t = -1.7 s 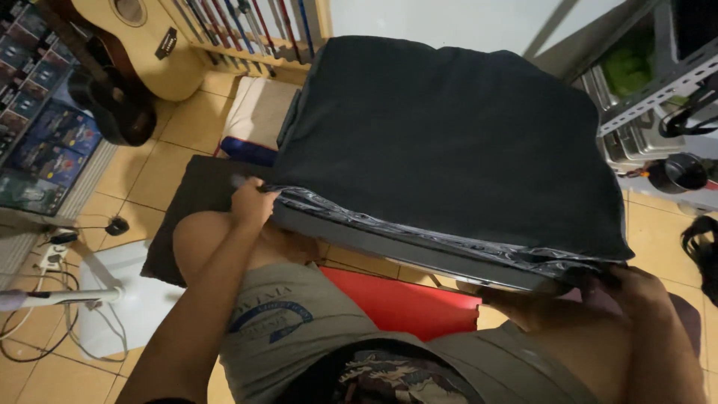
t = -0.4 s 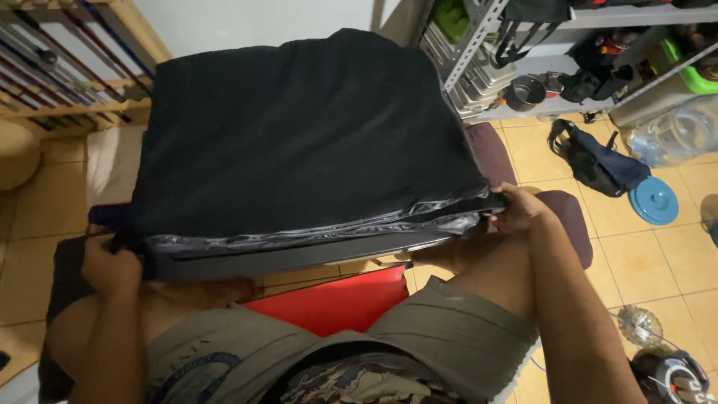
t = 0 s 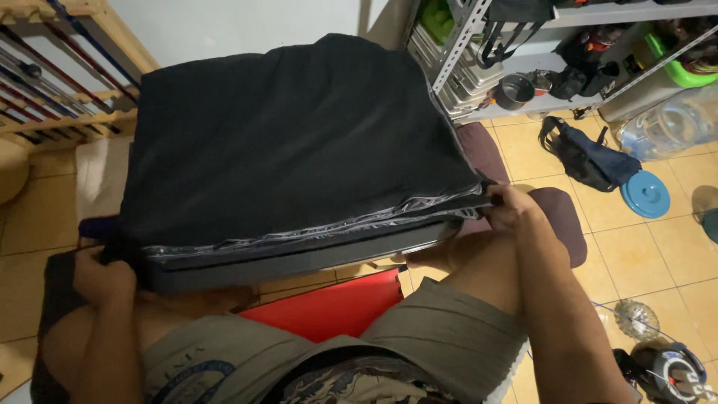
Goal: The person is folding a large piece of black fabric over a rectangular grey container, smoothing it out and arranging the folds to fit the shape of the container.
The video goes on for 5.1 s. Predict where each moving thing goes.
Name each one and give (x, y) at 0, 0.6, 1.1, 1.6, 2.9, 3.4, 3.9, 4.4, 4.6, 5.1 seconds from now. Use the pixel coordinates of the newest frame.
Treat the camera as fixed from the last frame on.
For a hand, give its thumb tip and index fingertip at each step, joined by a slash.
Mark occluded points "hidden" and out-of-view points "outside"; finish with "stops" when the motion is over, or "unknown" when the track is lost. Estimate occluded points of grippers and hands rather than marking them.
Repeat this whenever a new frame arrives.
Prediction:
left hand: (106, 268)/(102, 249) (121, 257)/(108, 243) (187, 248)/(158, 214) (469, 198)/(484, 164) (479, 180)/(477, 172) (475, 189)/(489, 183) (476, 210)/(483, 205) (487, 212)/(491, 213) (483, 220)/(486, 215) (491, 175)/(498, 167)
right hand: (487, 198)/(480, 186) (476, 205)/(474, 197) (478, 191)/(478, 192) (484, 188)/(487, 177) (480, 188)/(471, 196) (484, 180)/(482, 176) (483, 218)/(483, 197) (491, 209)/(493, 204) (492, 204)/(493, 200) (484, 206)/(479, 198)

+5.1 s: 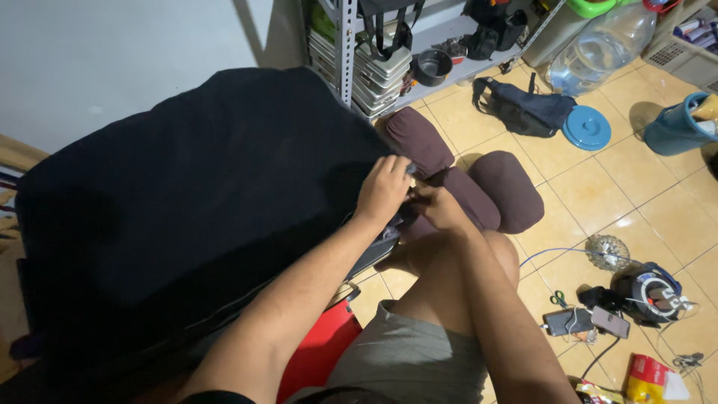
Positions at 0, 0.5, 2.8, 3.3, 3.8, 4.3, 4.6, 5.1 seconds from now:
black fabric with grey lining: (204, 211) (209, 209) (116, 104) (158, 155) (189, 204) (185, 213) (188, 213) (196, 210)
left hand: (404, 176)/(407, 166) (404, 205)/(411, 191) outside outside (31, 390)/(23, 375) (153, 312)/(120, 280) (169, 294)/(139, 273) (46, 333)/(44, 364)
right hand: (411, 206)/(404, 198) (413, 182)/(413, 192) outside (395, 132)/(398, 129) (381, 171)/(392, 151) (285, 214)/(283, 194) (300, 213)/(295, 186) (373, 163)/(400, 172)

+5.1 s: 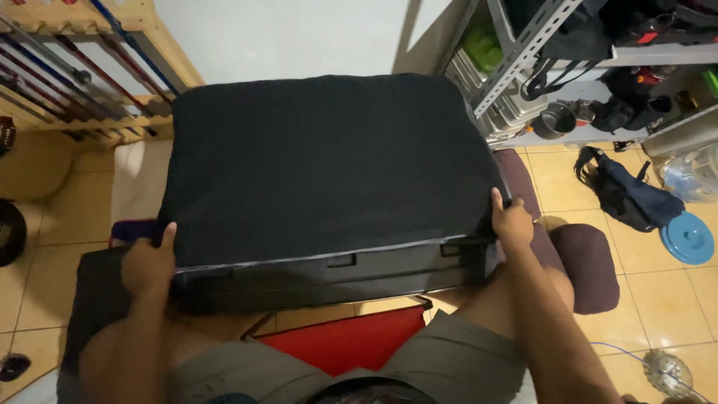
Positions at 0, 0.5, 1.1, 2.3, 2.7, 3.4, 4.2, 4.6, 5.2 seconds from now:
black fabric with grey lining: (328, 171) (331, 176) (332, 180) (328, 190) (331, 181) (322, 178) (324, 168) (331, 161) (329, 163)
left hand: (173, 225)/(158, 250) (166, 274)/(148, 290) (269, 263)/(252, 237) (269, 185)/(259, 162) (209, 131)/(186, 102) (175, 90)/(183, 84) (180, 61)/(168, 70) (291, 91)/(288, 70) (293, 136)/(289, 111)
right hand: (496, 190)/(512, 208) (509, 232)/(523, 226) (441, 238)/(453, 213) (427, 158)/(433, 137) (453, 118)/(472, 110) (468, 85)/(470, 83) (432, 66)/(451, 65) (361, 84)/(372, 83) (392, 123)/(394, 103)

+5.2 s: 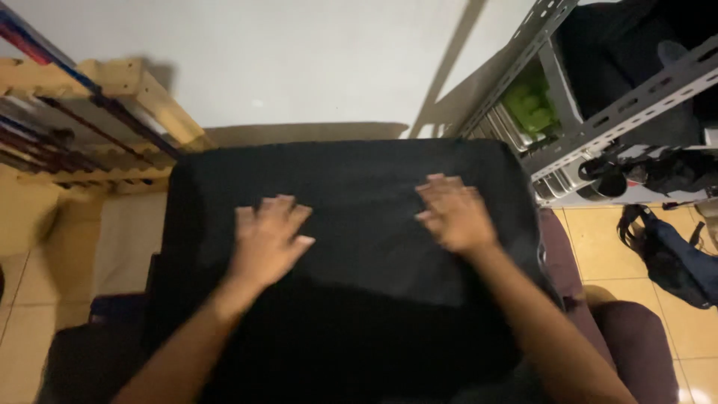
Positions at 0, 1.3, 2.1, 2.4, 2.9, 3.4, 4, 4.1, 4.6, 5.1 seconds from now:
black fabric with grey lining: (348, 267) (359, 318) (357, 320) (359, 313) (364, 360) (360, 373) (358, 288) (360, 292) (366, 301) (353, 348)
left hand: (305, 236)/(301, 205) outside/(158, 391) outside outside outside (64, 403)/(63, 398) (254, 278)/(236, 245) (222, 285)/(185, 259) (166, 329)/(149, 337) (143, 366)/(114, 334)
right hand: (425, 215)/(427, 187) (506, 359)/(523, 321) outside/(526, 401) outside/(563, 393) outside (653, 348)/(656, 356) (464, 275)/(470, 242) (514, 277)/(535, 248) (598, 298)/(589, 303) (563, 272)/(575, 260)

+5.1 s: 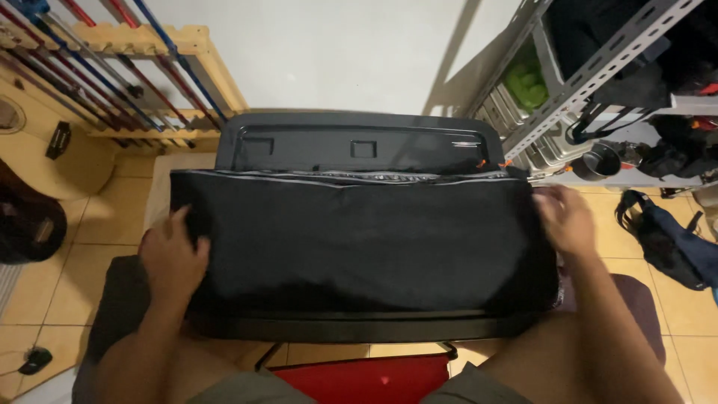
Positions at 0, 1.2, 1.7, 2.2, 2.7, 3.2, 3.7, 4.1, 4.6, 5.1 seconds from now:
black fabric with grey lining: (361, 244) (356, 233) (353, 229) (358, 226) (351, 237) (353, 236) (360, 233) (357, 230) (353, 231) (360, 239)
left hand: (202, 239)/(183, 211) (235, 158)/(224, 164) (238, 157)/(215, 168) (268, 158)/(255, 159) (213, 160)/(202, 167) (226, 163)/(213, 169) (269, 164)/(262, 163) (253, 175)/(250, 162) (230, 241)/(217, 211) (187, 239)/(177, 257)
right hand: (539, 199)/(550, 191) (461, 177)/(470, 175) (450, 168)/(457, 160) (439, 162)/(450, 168) (476, 172)/(482, 170) (479, 162)/(493, 161) (460, 154)/(467, 153) (469, 187)/(478, 166) (481, 233)/(485, 206) (539, 226)/(548, 244)

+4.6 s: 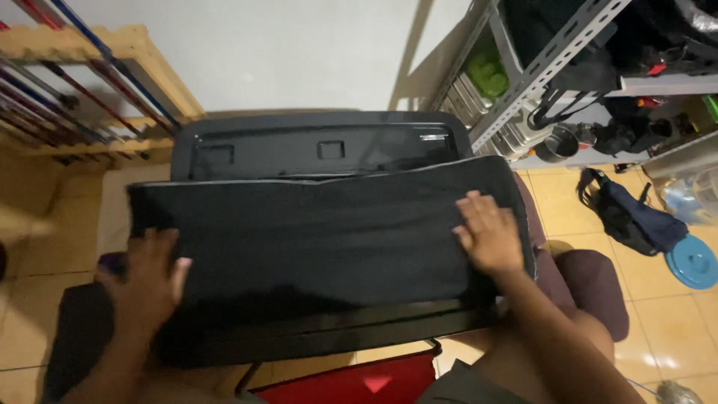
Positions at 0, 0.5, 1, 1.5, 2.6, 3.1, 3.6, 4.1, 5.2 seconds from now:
black fabric with grey lining: (325, 241) (334, 248) (338, 250) (319, 246) (351, 269) (344, 267) (329, 259) (333, 254) (327, 252)
left hand: (192, 264)/(173, 233) (142, 266)/(133, 287) (236, 264)/(225, 237) (357, 252)/(365, 225) (470, 150)/(474, 144) (437, 233)/(442, 205) (421, 244)/(414, 224) (429, 226)/(441, 200) (212, 294)/(199, 261)
right hand: (455, 232)/(457, 204) (510, 219)/(520, 235) (453, 238)/(462, 212) (520, 234)/(526, 244) (616, 215)/(612, 210) (463, 231)/(470, 202) (445, 232)/(448, 203) (455, 225)/(458, 206) (508, 251)/(524, 221)

